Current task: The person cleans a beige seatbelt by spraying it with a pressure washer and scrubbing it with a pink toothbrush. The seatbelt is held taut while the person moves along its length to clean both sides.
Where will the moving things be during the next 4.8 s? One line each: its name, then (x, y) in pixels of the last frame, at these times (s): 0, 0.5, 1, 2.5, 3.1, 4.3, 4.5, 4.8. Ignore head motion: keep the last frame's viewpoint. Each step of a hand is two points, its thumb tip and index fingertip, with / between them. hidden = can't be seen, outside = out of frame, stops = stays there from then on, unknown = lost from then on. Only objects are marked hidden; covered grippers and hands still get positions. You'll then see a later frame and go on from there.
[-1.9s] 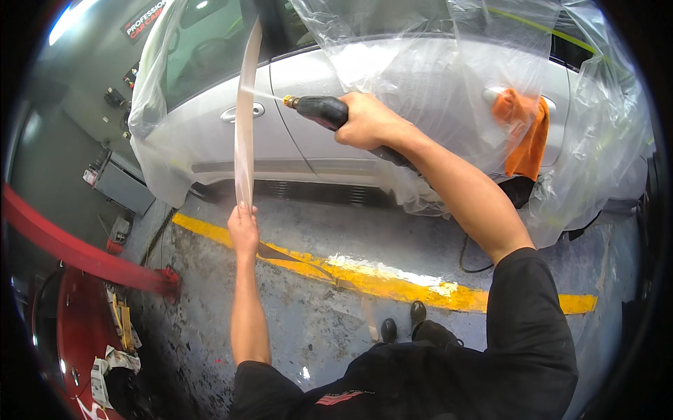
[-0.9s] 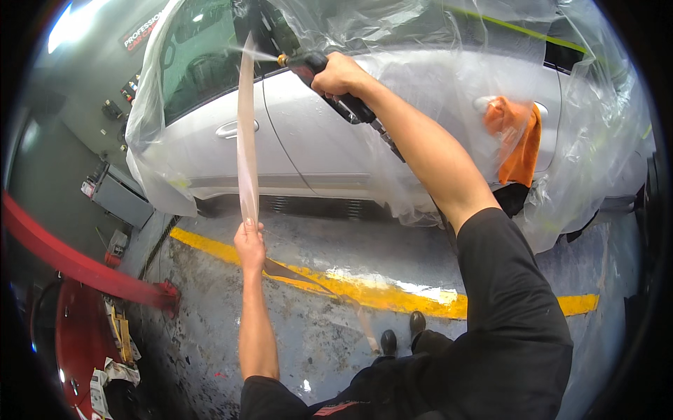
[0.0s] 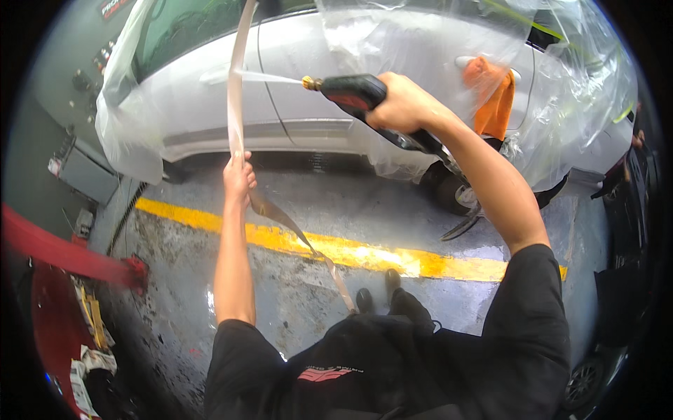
beige seatbelt: (236, 131) (245, 159) (262, 255) (360, 344) (404, 392) outside (409, 417) outside
black pressure washer gun with hose: (360, 94) (392, 152) (439, 228) (443, 360) (487, 386) (520, 400) (526, 400) (522, 409)
left hand: (238, 151)/(249, 155) (249, 172)/(259, 170) (271, 288)/(274, 280) (378, 381)/(381, 376) outside/(422, 418) outside outside outside
right hand: (376, 118)/(375, 106) (411, 180)/(406, 162) (451, 254)/(436, 241) (447, 370)/(439, 362) (489, 396)/(483, 386) (523, 405)/(517, 401) (528, 406)/(523, 402) (527, 411)/(519, 408)

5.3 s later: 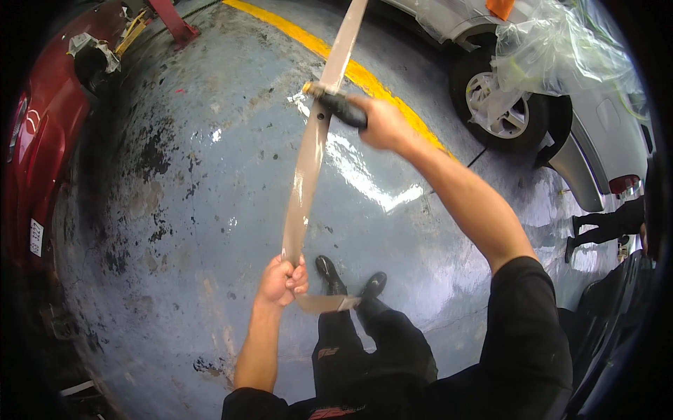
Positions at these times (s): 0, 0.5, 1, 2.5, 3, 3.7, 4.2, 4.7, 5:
beige seatbelt: (311, 152) (309, 143) (304, 141) (295, 142) (289, 146) (290, 156) (289, 159) (281, 157) (296, 152)
black pressure washer gun with hose: (345, 110) (376, 81) (471, 177) (408, 114) (383, 143) (353, 167) (354, 169) (359, 157) (361, 167)
left hand: (291, 274)/(299, 261) (277, 237)/(287, 248) (279, 215)/(286, 228) (279, 208)/(288, 217) (279, 202)/(287, 210) (279, 200)/(286, 207) (279, 197)/(287, 203) (278, 194)/(285, 196) (276, 211)/(279, 205)
right hand: (367, 126)/(346, 99) (398, 100)/(381, 77) (499, 204)/(476, 172) (437, 135)/(426, 125) (416, 158)/(400, 149) (386, 175)/(373, 168) (386, 178)/(372, 172) (387, 167)/(370, 158) (386, 183)/(366, 165)

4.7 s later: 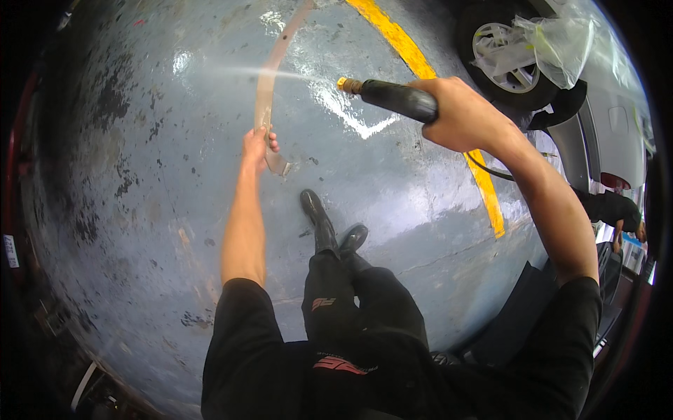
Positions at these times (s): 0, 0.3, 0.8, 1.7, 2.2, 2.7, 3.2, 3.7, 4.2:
beige seatbelt: (267, 82) (287, 76) (255, 101) (302, 101) (317, 85) (313, 75) (297, 75) (302, 71) (305, 76)
black pressure washer gun with hose: (400, 100) (401, 113) (415, 135) (405, 175) (384, 139) (348, 118) (331, 125) (325, 112) (319, 117)
left hand: (263, 128)/(271, 130) (261, 148)/(263, 140) (238, 194)/(239, 188) (279, 165)/(285, 167) (291, 144)/(292, 151) (292, 124)/(294, 134) (292, 120)/(295, 130) stops
right hand: (439, 122)/(413, 103) (434, 141)/(407, 111) (443, 165)/(417, 130) (423, 192)/(407, 168) (397, 151)/(388, 135) (361, 128)/(357, 120) (346, 134)/(342, 129) (339, 121)/(338, 118) (335, 125)/(334, 122)

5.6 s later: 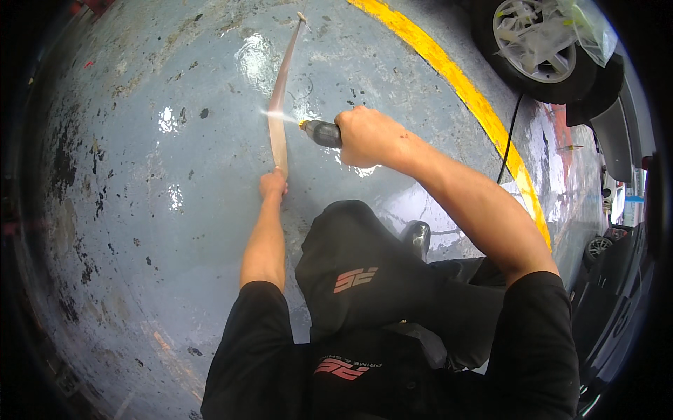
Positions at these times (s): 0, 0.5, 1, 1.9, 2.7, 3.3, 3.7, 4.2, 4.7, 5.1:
beige seatbelt: (280, 88) (280, 87) (285, 91) (286, 87) (277, 86) (279, 87) (280, 87) (277, 99) (287, 102) (275, 110)
black pressure washer gun with hose: (324, 133) (330, 103) (321, 117) (327, 125) (338, 100) (335, 81) (336, 90) (340, 121) (346, 155) (368, 135)
left hand: (278, 167)/(283, 181) (277, 166)/(283, 180) (277, 165)/(283, 180) (279, 167)/(285, 181) (279, 166)/(283, 178) (277, 165)/(282, 179) (277, 165)/(282, 179) (278, 165)/(285, 175) (274, 167)/(279, 170) (269, 170)/(267, 170)
right hand: (359, 147)/(354, 141) (363, 116)/(355, 110) (355, 131)/(350, 123) (362, 138)/(357, 131) (373, 114)/(366, 109) (369, 97)/(365, 92) (366, 103)/(361, 96) (376, 133)/(370, 128) (386, 165)/(380, 161) (394, 157)/(385, 139)

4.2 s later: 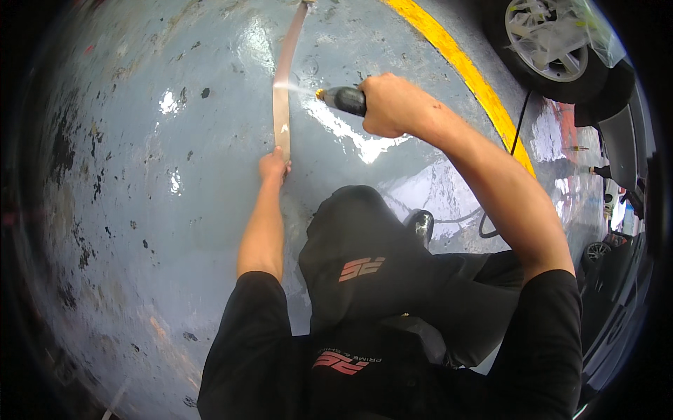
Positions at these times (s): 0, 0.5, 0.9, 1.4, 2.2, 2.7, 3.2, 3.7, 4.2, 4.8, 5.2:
beige seatbelt: (281, 80) (291, 83) (278, 91) outside stops
black pressure washer gun with hose: (348, 100) (353, 136) (377, 116) (419, 146) (441, 107) (534, 119) (497, 117) (404, 96) (392, 93) stops
left hand: (279, 147)/(286, 157) (275, 148)/(280, 152) (270, 151)/(268, 151) (262, 245)/(256, 239) (300, 299)/(295, 299) (280, 60)/(280, 52) (315, 51)/(296, 48) (300, 70)/(297, 70) (343, 79)/(341, 72) (299, 93)/(256, 77) (541, 162)/(514, 147)
right hand: (384, 115)/(378, 110) (394, 149)/(387, 145) (403, 141)/(394, 122) (436, 162)/(435, 149) (449, 128)/(442, 113) (528, 148)/(519, 127) (498, 148)/(485, 122) (398, 122)/(410, 100) (416, 157)/(428, 144) (516, 345)/(511, 337) (556, 338)/(550, 337)

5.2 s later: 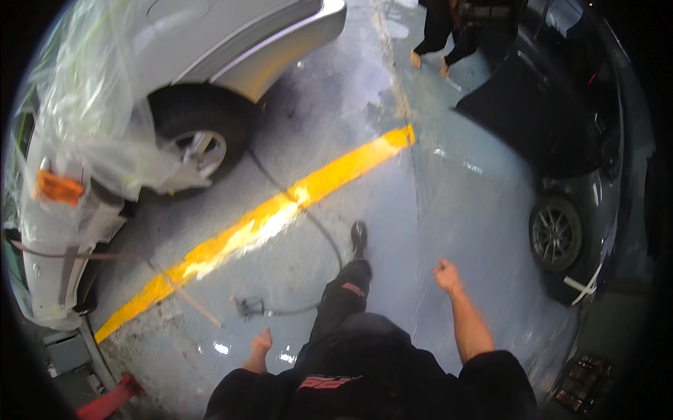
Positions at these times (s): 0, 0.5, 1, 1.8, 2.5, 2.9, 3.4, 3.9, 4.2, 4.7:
left hand: (271, 326)/(266, 335) (314, 144)/(308, 159) (357, 168)/(351, 174) (353, 20)/(352, 29) outside outside outside (177, 4)/(179, 5) (150, 22)/(150, 25) (115, 49)/(115, 51)
right hand: (434, 270)/(440, 260) (469, 170)/(472, 166) (390, 27)/(390, 26) outside outside outside outside outside (148, 10)/(148, 11) (112, 40)/(112, 41)

